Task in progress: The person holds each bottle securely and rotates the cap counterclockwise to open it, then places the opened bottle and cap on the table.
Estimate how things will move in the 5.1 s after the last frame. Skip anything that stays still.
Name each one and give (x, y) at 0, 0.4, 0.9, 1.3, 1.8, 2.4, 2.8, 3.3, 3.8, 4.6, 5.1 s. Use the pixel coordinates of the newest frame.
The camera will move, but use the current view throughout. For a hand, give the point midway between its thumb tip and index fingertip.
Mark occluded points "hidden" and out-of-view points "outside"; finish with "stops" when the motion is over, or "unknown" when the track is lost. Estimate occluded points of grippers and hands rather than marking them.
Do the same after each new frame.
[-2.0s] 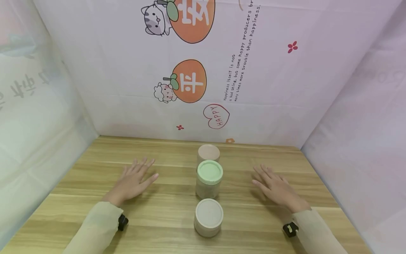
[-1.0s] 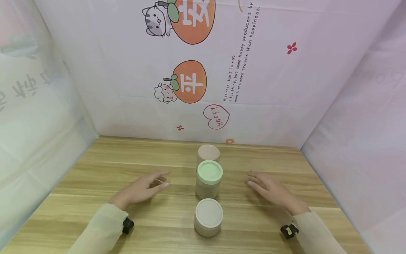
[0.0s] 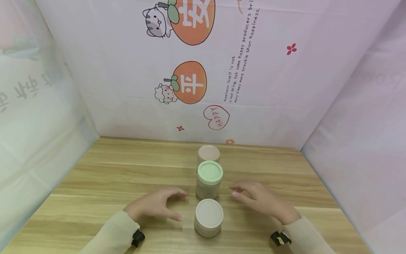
left hand: (189, 205) (196, 211) (206, 215) (211, 218) (213, 220) stops
right hand: (236, 191) (228, 200) (219, 209) (214, 213) (209, 214) (208, 216) (208, 214) (212, 220) (207, 220) (209, 217) (208, 220)

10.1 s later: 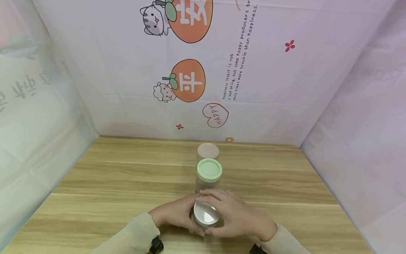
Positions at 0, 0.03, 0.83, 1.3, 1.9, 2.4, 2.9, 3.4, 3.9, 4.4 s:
beige screw-on lid: (207, 211) (207, 211) (207, 210) (209, 210) (215, 208) (223, 206) (233, 206) (237, 212) (239, 219) (242, 222)
right hand: (205, 215) (204, 215) (203, 212) (205, 210) (212, 206) (219, 206) (228, 206) (235, 210) (240, 216) (242, 221)

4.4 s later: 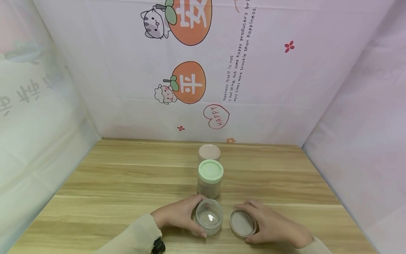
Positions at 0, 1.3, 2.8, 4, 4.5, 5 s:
left hand: (213, 218) (202, 185) (216, 176) stops
right hand: (244, 222) (241, 218) (228, 173) (205, 171) (207, 177) (204, 179)

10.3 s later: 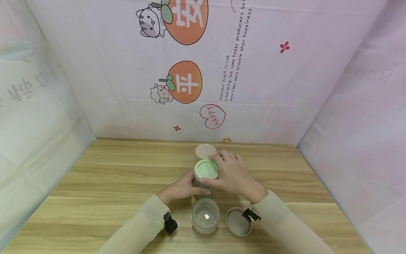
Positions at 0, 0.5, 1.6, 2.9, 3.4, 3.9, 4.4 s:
right hand: (209, 169) (207, 171) (205, 173) (203, 170) (201, 171) stops

